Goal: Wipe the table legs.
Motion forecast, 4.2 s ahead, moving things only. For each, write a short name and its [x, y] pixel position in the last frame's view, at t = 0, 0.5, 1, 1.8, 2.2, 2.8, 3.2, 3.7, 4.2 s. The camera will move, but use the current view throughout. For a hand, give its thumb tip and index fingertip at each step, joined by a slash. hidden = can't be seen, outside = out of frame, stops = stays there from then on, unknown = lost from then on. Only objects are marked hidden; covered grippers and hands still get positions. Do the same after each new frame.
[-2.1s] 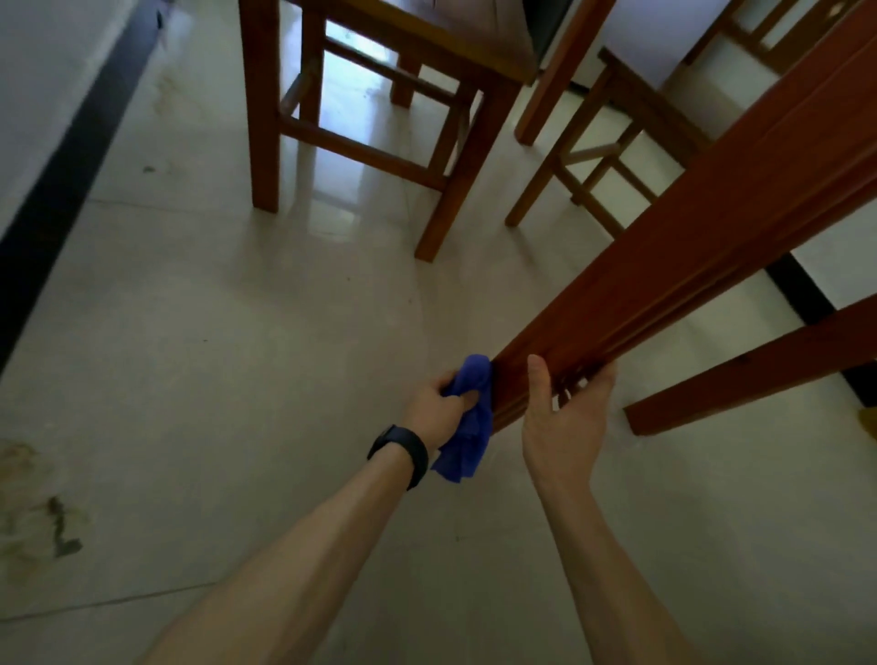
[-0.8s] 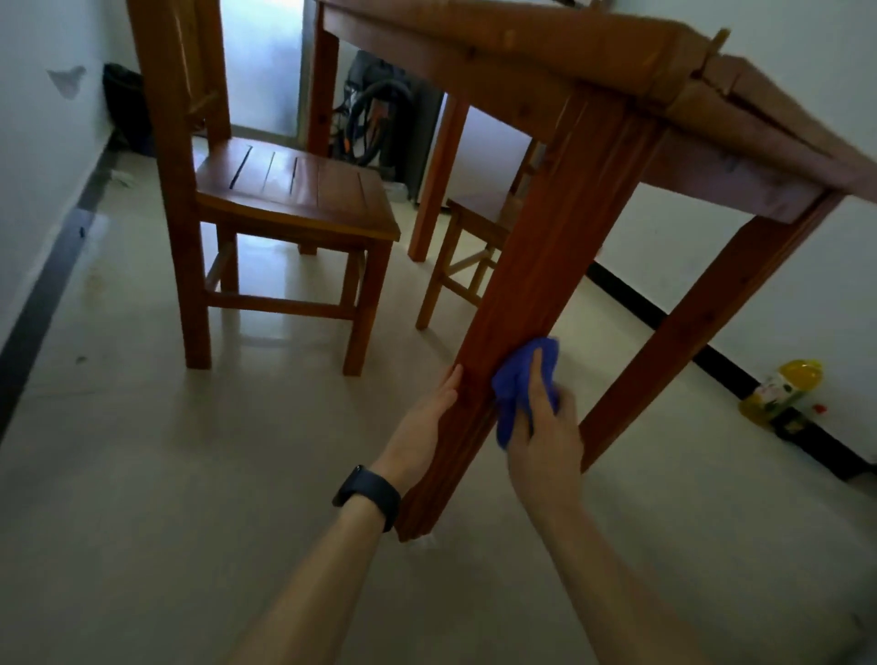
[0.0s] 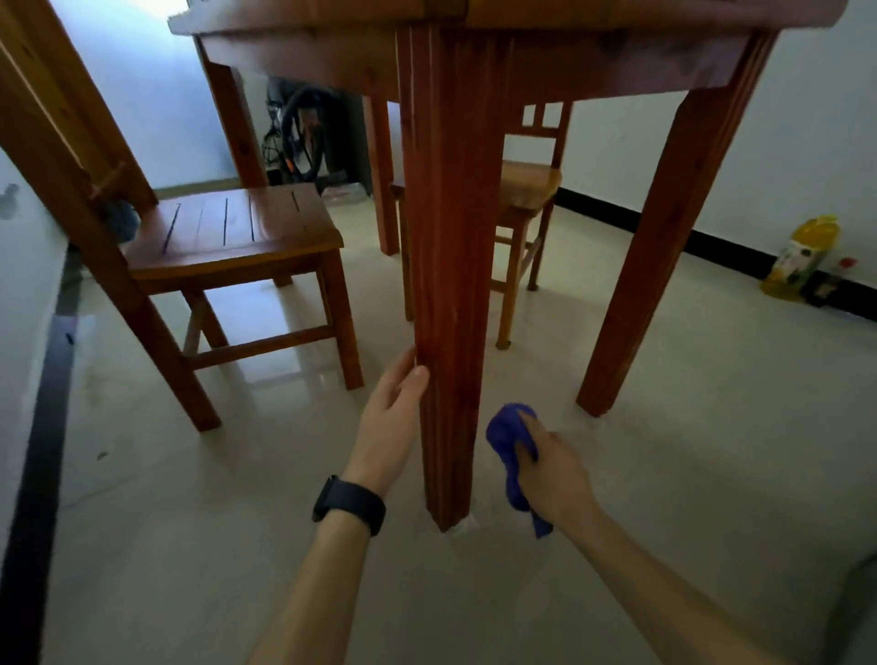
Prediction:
blue cloth rag: [510, 452] [514, 175] [517, 175] [484, 348] [528, 428] [496, 457] [522, 537] [682, 403] [752, 281]
left hand: [424, 365]/[416, 340] outside outside outside [505, 259]/[429, 231] [468, 330]/[423, 303] [483, 322]/[434, 300] [680, 336]/[624, 343] [748, 257]/[731, 242]
right hand: [516, 441]/[514, 404] [512, 152]/[506, 130] [525, 149]/[522, 133] [494, 339]/[485, 327] [530, 404]/[526, 402] [504, 450]/[498, 445] [511, 515]/[519, 526] [673, 371]/[666, 354] [732, 277]/[776, 227]

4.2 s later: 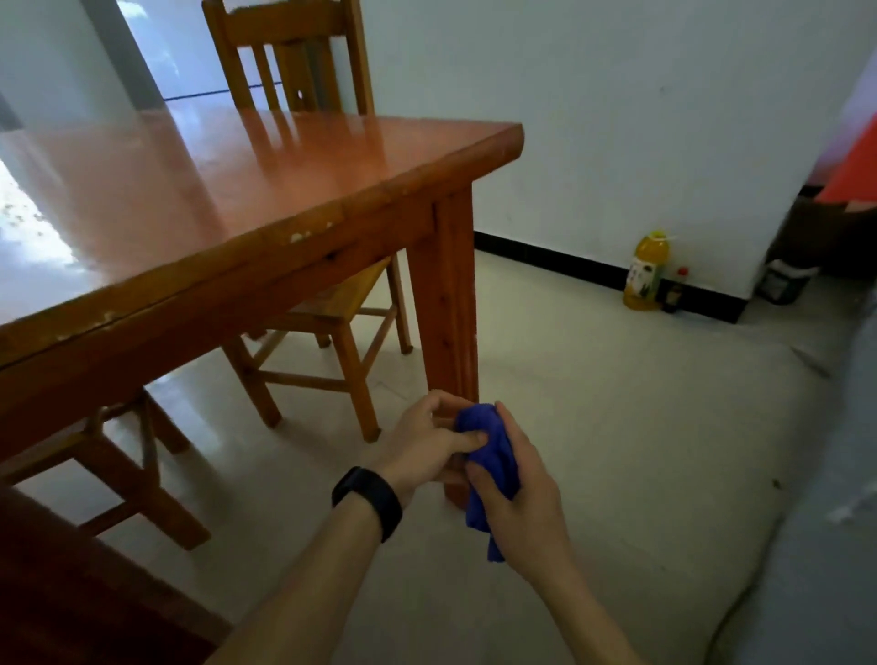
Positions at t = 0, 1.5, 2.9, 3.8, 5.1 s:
blue cloth rag: [491, 463] [482, 348] [477, 484] [485, 501] [425, 475]
left hand: [487, 429]/[474, 404] [458, 322]/[419, 294] [466, 389]/[430, 378] [461, 393]/[434, 380] [416, 468]/[405, 442]
right hand: [471, 460]/[499, 401] [467, 370]/[483, 333] [481, 488]/[497, 472] [487, 501]/[495, 494] [482, 398]/[468, 391]

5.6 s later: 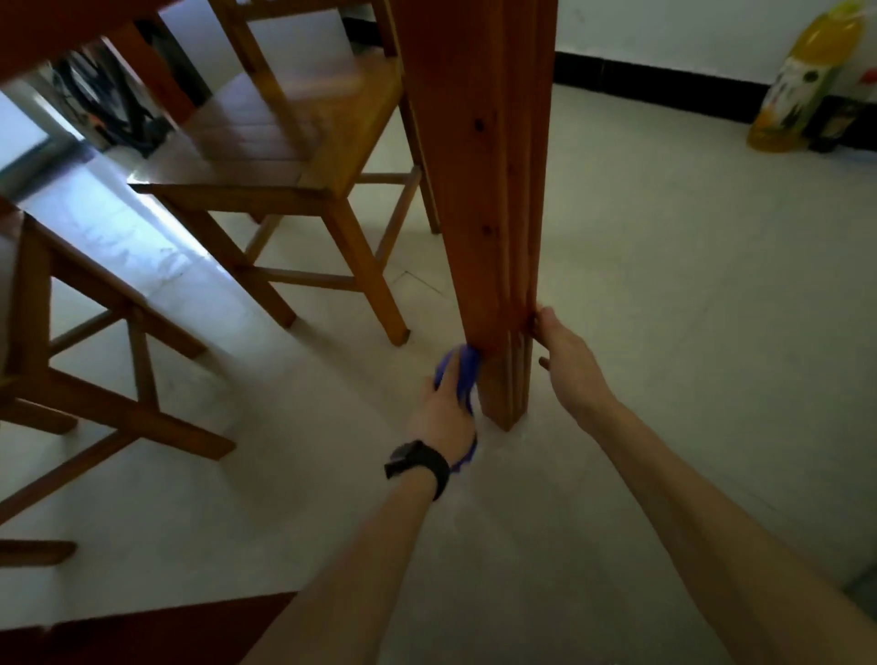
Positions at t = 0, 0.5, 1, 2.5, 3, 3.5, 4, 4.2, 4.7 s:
blue cloth rag: [465, 388] [518, 484] [535, 458] [574, 226] [541, 361] [547, 426] [518, 456] [495, 483] [533, 486]
left hand: [465, 397]/[460, 351] [510, 446]/[507, 443] [534, 452]/[531, 432] [507, 237]/[432, 191] [509, 319]/[446, 288] [527, 312]/[447, 285] [507, 416]/[484, 396] [477, 459]/[465, 435] [528, 485]/[527, 457]
right hand: [548, 304]/[525, 297] [538, 322]/[520, 303] [512, 419]/[516, 409] [565, 217]/[551, 164] [538, 369]/[521, 341] [535, 437]/[528, 425] [505, 452]/[498, 449] [491, 472]/[477, 448] [562, 413]/[542, 370]

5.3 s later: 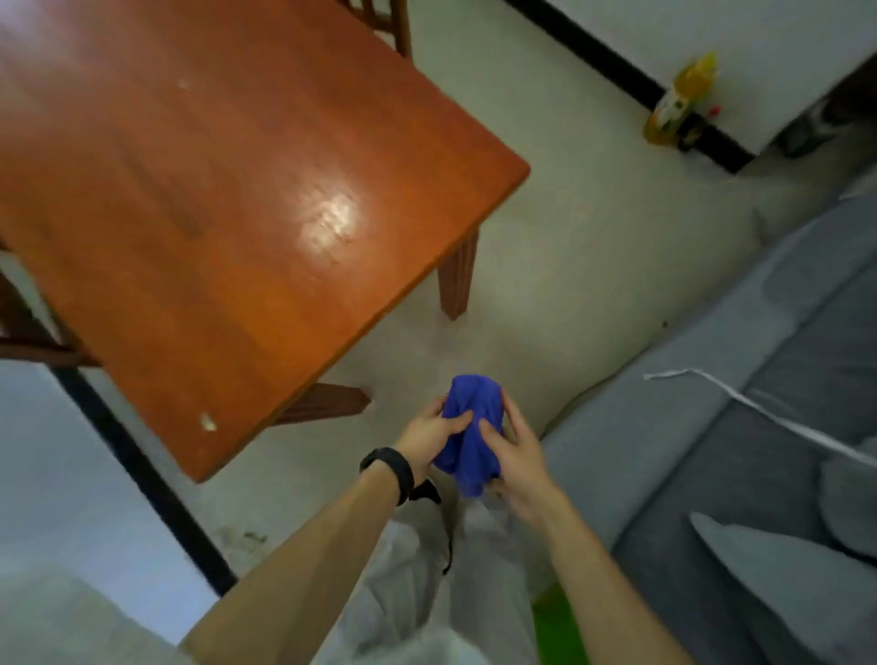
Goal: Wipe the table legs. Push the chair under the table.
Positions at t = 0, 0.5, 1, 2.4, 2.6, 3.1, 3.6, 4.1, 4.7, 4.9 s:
blue cloth rag: [471, 432] [344, 486] [209, 322] [230, 328] stops
wooden slat-back chair: [27, 336] [27, 336] [27, 336] [27, 336] outside [60, 270] [52, 288] [29, 286] [4, 229] outside
left hand: [474, 419]/[470, 404] [276, 475]/[275, 448] [132, 363]/[102, 306] outside outside outside outside outside outside outside
right hand: [477, 422]/[494, 392] [310, 469]/[300, 430] [167, 345]/[171, 283] outside outside outside outside outside outside outside

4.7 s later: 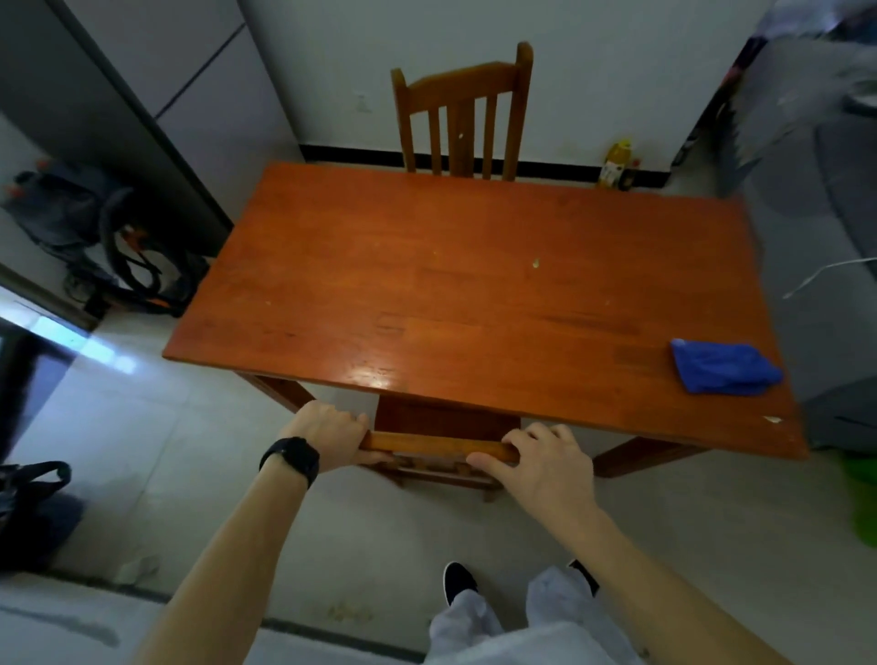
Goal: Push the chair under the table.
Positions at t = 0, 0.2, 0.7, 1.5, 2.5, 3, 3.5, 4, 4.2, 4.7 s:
wooden slat-back chair: [441, 447] [434, 432] [427, 424] [424, 398] stops
wooden slat-back chair: [462, 126] [462, 126] [462, 126] [462, 126] [462, 126] [462, 126] [462, 126] [483, 128] [474, 122] [476, 114]
left hand: [388, 454]/[350, 428] [380, 426]/[344, 407] [376, 416]/[341, 393] [789, 331]/[764, 320] [837, 157]/[810, 152] [729, 82]/[707, 91] [607, 48]/[588, 55] [504, 35]/[486, 65] [496, 42]/[487, 63] [494, 50]/[505, 64]
right hand: [471, 454]/[504, 439] [460, 434]/[492, 419] [454, 420]/[488, 413] outside outside [819, 30]/[793, 34] outside [502, 12]/[485, 17] [473, 38]/[456, 51] [468, 42]/[443, 72]

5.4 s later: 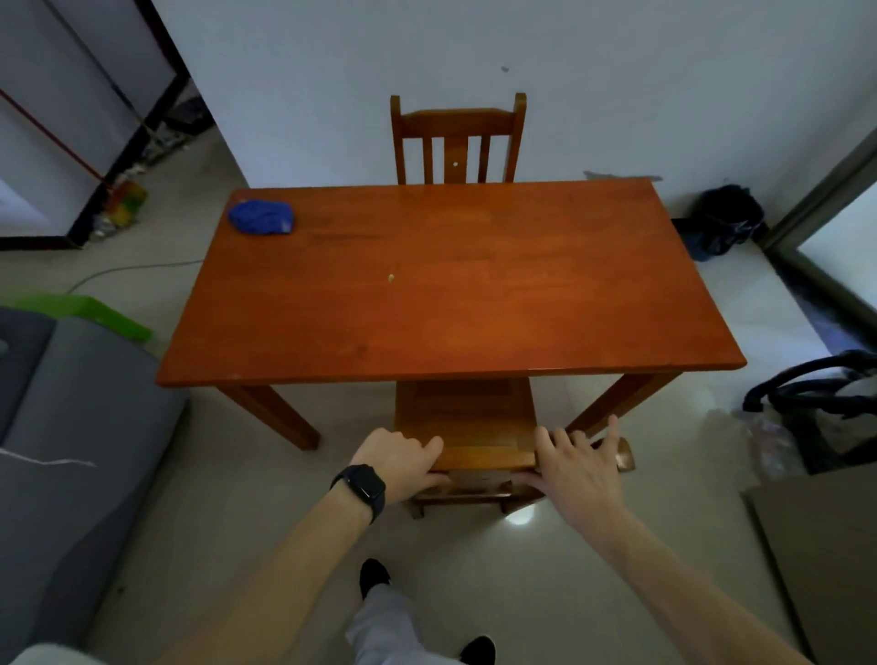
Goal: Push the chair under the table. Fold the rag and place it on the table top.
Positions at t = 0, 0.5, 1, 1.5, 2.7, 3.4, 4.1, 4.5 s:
blue cloth rag: [262, 217] [262, 217] [262, 217] [262, 217] [262, 217] [262, 217] [256, 223] [183, 300]
wooden slat-back chair: [480, 446] [480, 412] [471, 408] [472, 408] [487, 444] stops
left hand: [450, 470]/[433, 435] [450, 394]/[432, 370] [446, 388]/[425, 362] [444, 390]/[421, 368] [250, 297]/[255, 290] [203, 244]/[205, 233] [193, 254]/[216, 241] [163, 269]/[196, 251]
right hand: [510, 474]/[542, 446] [500, 396]/[531, 369] [494, 391]/[525, 369] [492, 391]/[522, 369] [291, 296]/[295, 285] [233, 235]/[244, 225] [245, 227]/[251, 213] [165, 298]/[177, 293]

